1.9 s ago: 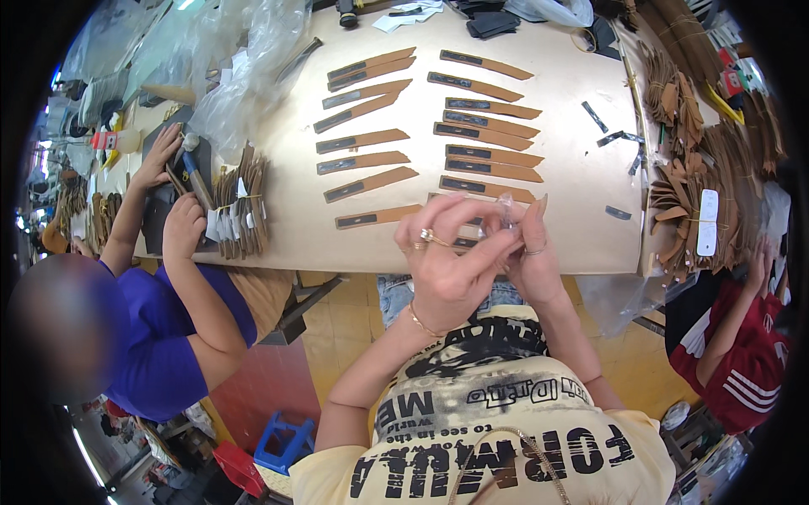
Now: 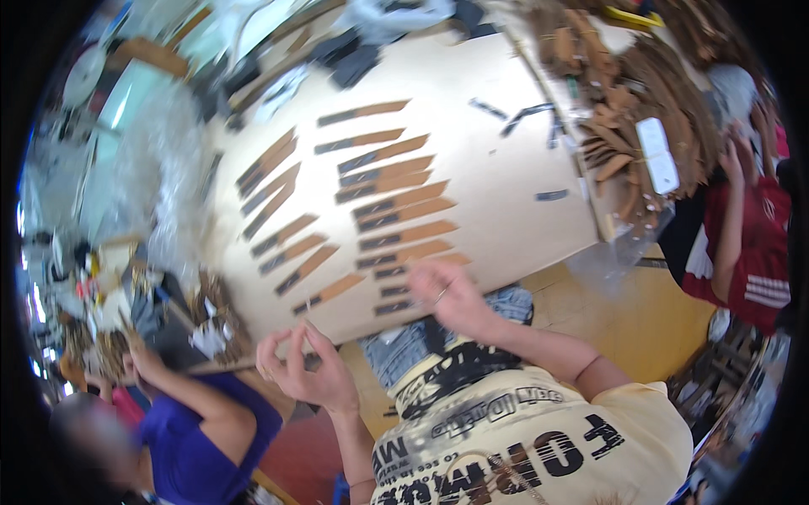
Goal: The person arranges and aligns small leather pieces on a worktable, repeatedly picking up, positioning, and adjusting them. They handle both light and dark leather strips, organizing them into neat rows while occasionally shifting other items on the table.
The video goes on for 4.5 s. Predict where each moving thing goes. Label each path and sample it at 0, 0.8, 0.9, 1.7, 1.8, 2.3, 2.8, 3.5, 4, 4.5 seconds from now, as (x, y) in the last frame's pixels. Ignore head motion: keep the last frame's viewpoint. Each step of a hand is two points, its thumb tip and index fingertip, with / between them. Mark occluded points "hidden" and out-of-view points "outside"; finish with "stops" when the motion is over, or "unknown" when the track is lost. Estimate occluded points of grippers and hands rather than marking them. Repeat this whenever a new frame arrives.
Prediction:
left hand: (314, 328)/(308, 323) (487, 105)/(488, 82) (488, 106)/(487, 90) (557, 153)/(559, 150) (590, 231)/(599, 229) (578, 244)/(582, 228) (535, 160)/(529, 151) (492, 97)/(483, 94) (512, 104)/(507, 104) (606, 292)/(611, 283)
right hand: (414, 262)/(420, 294) (573, 139)/(574, 118) (568, 139)/(572, 119) (692, 231)/(688, 222) (676, 237)/(675, 230) (552, 257)/(566, 244) (664, 210)/(668, 203) (557, 127)/(563, 123) (552, 87)/(555, 84) (694, 246)/(693, 241)

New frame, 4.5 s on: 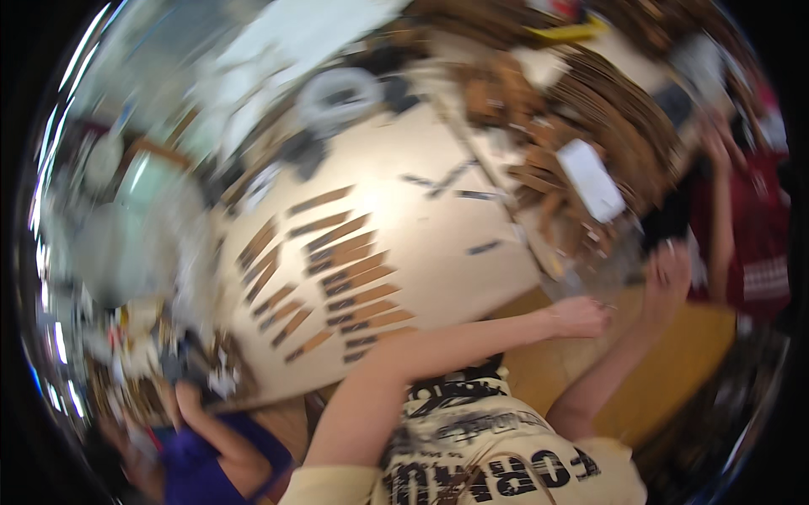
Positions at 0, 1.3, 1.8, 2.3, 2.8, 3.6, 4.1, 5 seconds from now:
left hand: (587, 322)/(592, 313) (291, 319)/(288, 313) (300, 329)/(292, 317) (300, 331)/(290, 318) (281, 331)/(275, 326) (305, 297)/(293, 283) (270, 282)/(264, 275) (269, 279)/(267, 273)
right hand: (664, 258)/(662, 253) (336, 312)/(311, 290) (329, 339)/(300, 322) (328, 344)/(300, 327) (330, 347)/(300, 328) (289, 261)/(284, 282) (271, 262)/(277, 253) (288, 281)/(290, 276)

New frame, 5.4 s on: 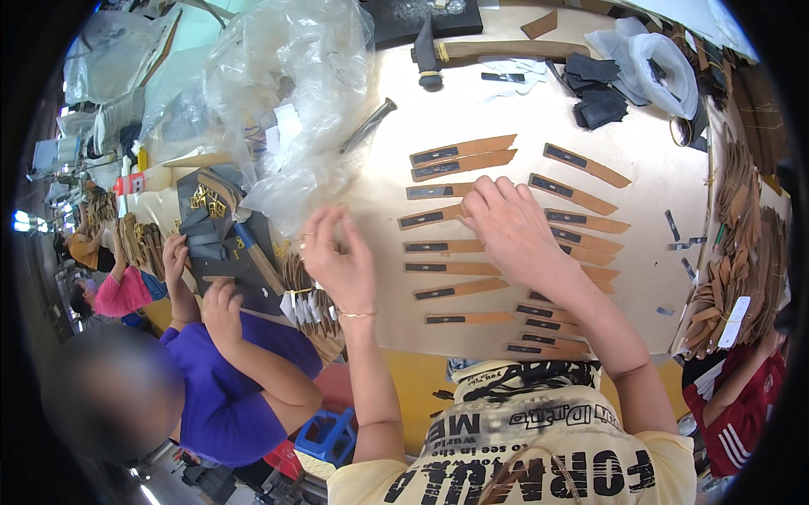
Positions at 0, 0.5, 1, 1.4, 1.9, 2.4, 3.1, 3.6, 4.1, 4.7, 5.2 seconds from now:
small dark metal plate: (665, 311) (665, 311) (665, 311) (665, 311) (665, 311) (665, 311) (657, 309) (665, 265) (668, 216) (672, 191) (675, 170)
small dark metal plate: (671, 225) (671, 225) (671, 225) (671, 225) (671, 225) (671, 225) (671, 225) (667, 203) (663, 183) (667, 164) (671, 147)
left hand: (356, 214)/(349, 203) (408, 186)/(401, 184) (464, 282)/(466, 283) (607, 390)/(628, 393) (538, 360)/(556, 355) (529, 360)/(541, 332) (528, 352)/(532, 331) (554, 302)/(568, 280) (532, 253)/(543, 232) (565, 236)/(579, 218) (531, 213)/(537, 192)
right hand: (471, 218)/(478, 214) (470, 215)/(468, 202) (480, 251)/(470, 256) (660, 366)/(658, 358) (644, 297)/(639, 293) (666, 331)/(665, 332) (637, 284)/(677, 248) (636, 157)/(636, 141) (648, 211)/(675, 184) (664, 117)/(678, 109) (581, 121)/(588, 97)

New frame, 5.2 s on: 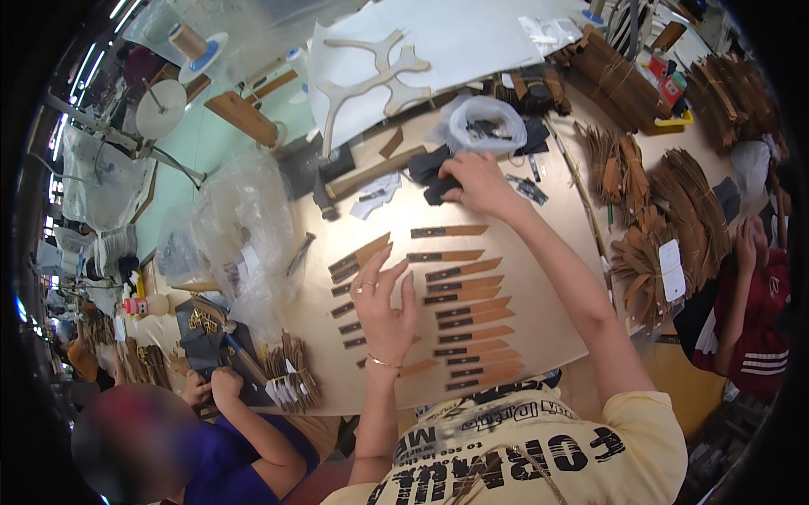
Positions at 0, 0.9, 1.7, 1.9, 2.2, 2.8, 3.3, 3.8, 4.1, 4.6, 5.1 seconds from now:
black angled leather piece: hidden hidden (551, 311) (550, 287) (553, 284) (577, 326) (546, 309) (554, 282) stops
black angled leather piece: hidden hidden hidden hidden hidden hidden hidden hidden hidden (536, 326) (557, 305)
stack of black leather pieces: (442, 188) (518, 338) (509, 316) (491, 310) (546, 288) (562, 307) (521, 271) (524, 307) (538, 325) (526, 318) (497, 315)
left hand: (408, 279)/(404, 264) (514, 318)/(528, 344) (495, 308)/(517, 313) (480, 305)/(498, 295) (535, 281)/(544, 274) (551, 298)/(565, 293) (503, 269)/(523, 263) (508, 301)/(531, 299) (527, 317)/(543, 327) (517, 315)/(531, 316) (484, 315)/(500, 308)
right hand: (447, 199)/(446, 179) (524, 345)/(518, 320) (570, 311)/(569, 307) (567, 287)/(568, 280) (561, 288)/(564, 278) (606, 312)/(619, 291) (546, 319)/(561, 301) (555, 293)/(557, 271) (539, 325)/(550, 302) (544, 331)/(553, 327) (570, 308)/(576, 304)

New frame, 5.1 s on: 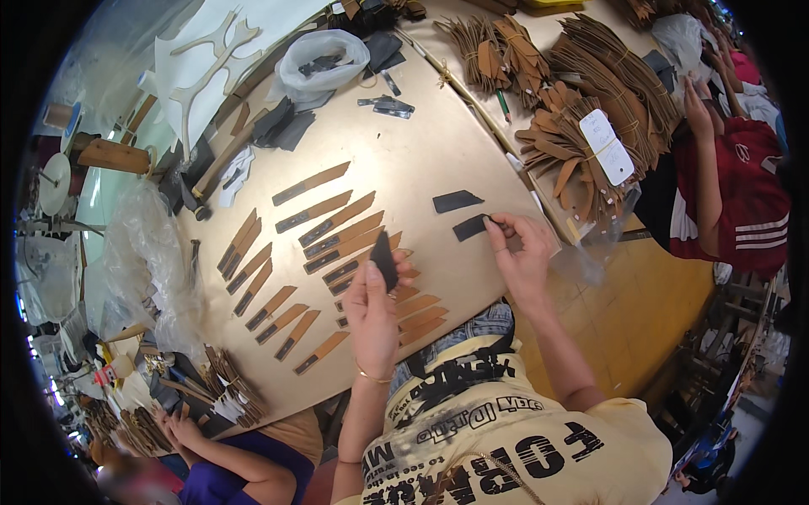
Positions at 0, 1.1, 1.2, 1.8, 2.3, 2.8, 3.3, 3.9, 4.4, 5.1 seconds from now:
black angled leather piece: hidden (460, 279) (457, 272) (475, 242) stops
black angled leather piece: hidden hidden hidden hidden hidden (474, 285) (484, 261) stops
black angled leather piece: hidden hidden hidden hidden hidden hidden hidden hidden (469, 280) (494, 279)
stack of black leather pieces: (383, 260) (427, 270) (417, 269) (443, 271) (459, 287) (445, 279) (429, 271) (466, 288) (461, 295) (408, 274)
left hand: (369, 266)/(392, 251) (409, 270)/(435, 264) (399, 269)/(426, 259) (429, 270)/(455, 267) (446, 279)/(475, 280) (428, 277)/(456, 271) (414, 270)/(440, 260) (453, 284)/(476, 269) (449, 285)/(476, 278) (391, 273)/(419, 257)
right hand: (489, 226)/(495, 219) (474, 274)/(480, 263) (479, 269)/(484, 260) (496, 236)/(508, 223) (465, 288)/(468, 258) (482, 288)/(493, 273) (497, 259)/(502, 246) (473, 296)/(482, 272) (473, 297)/(484, 282) (511, 275)/(519, 271)

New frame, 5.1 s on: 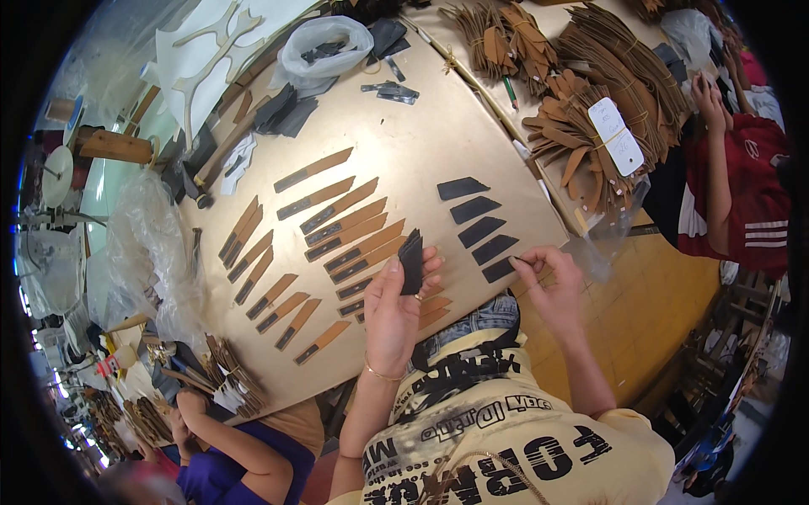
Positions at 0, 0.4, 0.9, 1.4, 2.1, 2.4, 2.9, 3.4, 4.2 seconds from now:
black angled leather piece: hidden hidden (447, 236) (433, 201) (441, 169) stops
stack of black leather pieces: (411, 263) (445, 264) (442, 259) (431, 220) (355, 192) (352, 199) (299, 216) (298, 188) (288, 113)
left hand: (393, 261)/(422, 246) (425, 259)/(457, 251) (428, 247)/(458, 241) (421, 212)/(454, 213) (333, 189)/(366, 180) (329, 196)/(361, 186) (279, 217)/(303, 198) (291, 192)/(301, 172) (289, 125)/(275, 107)
right hand: (517, 266)/(526, 262) (514, 260)/(522, 244) (455, 260)/(462, 235) (443, 228)/(452, 204) (463, 173)/(469, 159) (433, 134)/(436, 111) (390, 72)/(393, 64) (315, 129)/(304, 114) (314, 111)/(315, 101)

